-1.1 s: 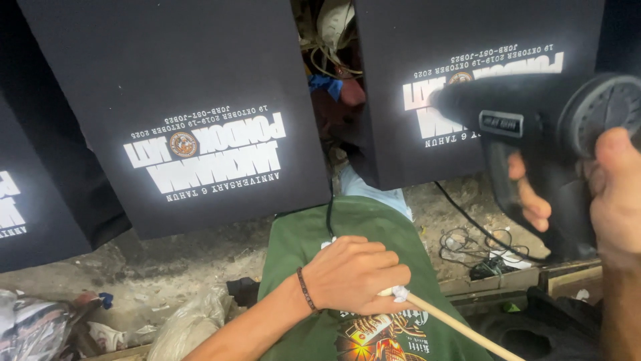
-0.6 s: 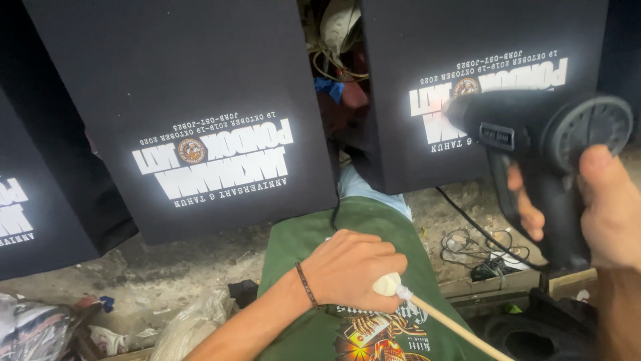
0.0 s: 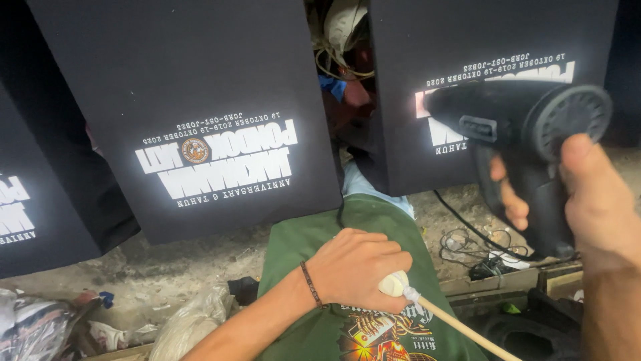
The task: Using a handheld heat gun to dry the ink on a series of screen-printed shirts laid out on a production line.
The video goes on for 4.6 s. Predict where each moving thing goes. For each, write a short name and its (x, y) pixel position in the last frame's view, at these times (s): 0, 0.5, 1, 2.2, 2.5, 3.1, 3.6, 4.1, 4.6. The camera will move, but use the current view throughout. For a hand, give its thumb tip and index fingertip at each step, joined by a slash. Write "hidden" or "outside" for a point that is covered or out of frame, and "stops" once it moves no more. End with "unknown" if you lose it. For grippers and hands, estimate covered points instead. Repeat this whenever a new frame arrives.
black heat gun: (523, 138) (542, 117) (554, 138) (568, 142) (512, 161) (506, 149) (513, 143) (513, 129) (512, 154)
white extension socket with cream cord: (394, 285) (399, 280) (400, 280) (401, 281) (402, 281) (400, 281) (400, 281) (413, 276) (431, 272)
left hand: (403, 298)/(385, 274) (406, 291)/(392, 270) (407, 292)/(393, 269) (402, 293)/(394, 270) (404, 294)/(395, 270) (403, 293)/(394, 270) (403, 293)/(394, 269) (421, 287)/(406, 265) (440, 282)/(424, 263)
right hand: (572, 144)/(498, 170) (586, 118)/(516, 142) (620, 138)/(525, 174) (624, 154)/(523, 181) (566, 161)/(492, 173) (561, 152)/(478, 178) (571, 140)/(483, 167) (572, 121)/(487, 152) (568, 146)/(493, 188)

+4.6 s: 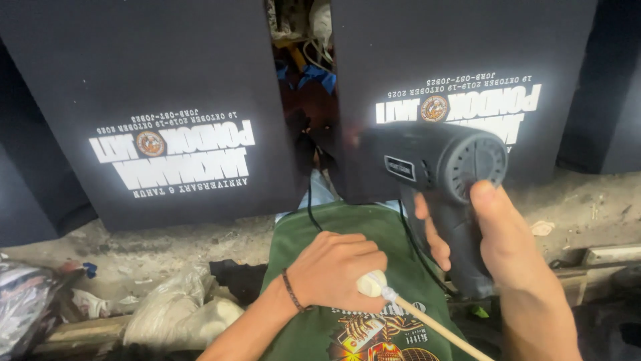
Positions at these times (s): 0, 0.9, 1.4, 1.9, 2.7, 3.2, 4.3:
black heat gun: (441, 183) (527, 120) (540, 143) (596, 115) (617, 128) (620, 121) (526, 112)
white extension socket with cream cord: (372, 284) (402, 293) (408, 291) (404, 288) (403, 283) (407, 285) (402, 284)
left hand: (379, 294)/(365, 275) (421, 301)/(396, 286) (421, 299)/(402, 284) (419, 294)/(400, 281) (413, 290)/(399, 277) stops
right hand: (483, 186)/(426, 213) (558, 115)/(499, 128) (588, 133)/(513, 147) (639, 108)/(559, 126) outside/(575, 146) outside/(578, 134) (570, 103)/(506, 123)

